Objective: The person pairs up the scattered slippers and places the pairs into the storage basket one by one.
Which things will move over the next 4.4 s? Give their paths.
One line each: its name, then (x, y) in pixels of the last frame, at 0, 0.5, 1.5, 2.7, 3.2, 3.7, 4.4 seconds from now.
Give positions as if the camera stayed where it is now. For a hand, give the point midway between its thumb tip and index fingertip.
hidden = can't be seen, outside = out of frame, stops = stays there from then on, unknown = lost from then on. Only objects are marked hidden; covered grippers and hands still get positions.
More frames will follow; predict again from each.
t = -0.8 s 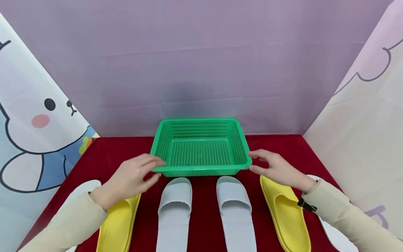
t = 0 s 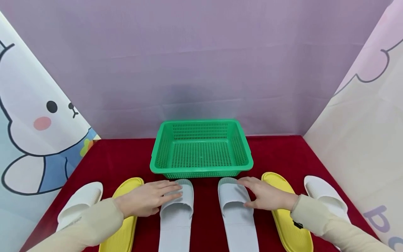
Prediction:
light grey slipper: (176, 219) (176, 219) (177, 217) (178, 220) (178, 219) (177, 215) (174, 173)
light grey slipper: (238, 218) (238, 218) (238, 216) (239, 217) (242, 218) (247, 215) (244, 178)
left hand: (169, 201) (179, 203) (179, 209) (173, 212) (170, 211) (166, 209) (157, 170)
right hand: (239, 194) (233, 196) (231, 194) (237, 194) (244, 192) (252, 188) (259, 153)

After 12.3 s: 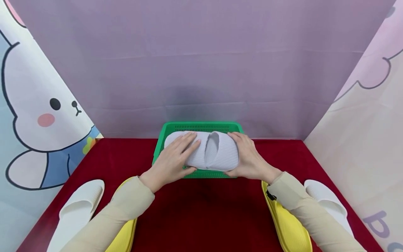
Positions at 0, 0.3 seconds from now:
left hand: (196, 156) (176, 156)

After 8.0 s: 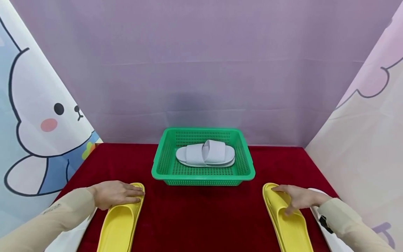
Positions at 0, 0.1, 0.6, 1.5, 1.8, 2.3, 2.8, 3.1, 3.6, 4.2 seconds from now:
yellow slipper: (121, 220) (121, 221) (122, 221) (132, 213) (134, 196) (135, 167) (152, 148) (163, 146) (171, 147) (191, 147)
yellow slipper: (287, 219) (287, 219) (289, 218) (294, 206) (292, 192) (281, 170) (276, 150) (272, 143) (261, 140) (242, 139)
left hand: (127, 204) (125, 206) (123, 208) (119, 201) (113, 189) (114, 169) (129, 154) (140, 151) (149, 151) (167, 149)
right hand: (276, 203) (277, 204) (278, 201) (291, 181) (297, 168) (298, 151) (298, 135) (295, 129) (282, 128) (259, 127)

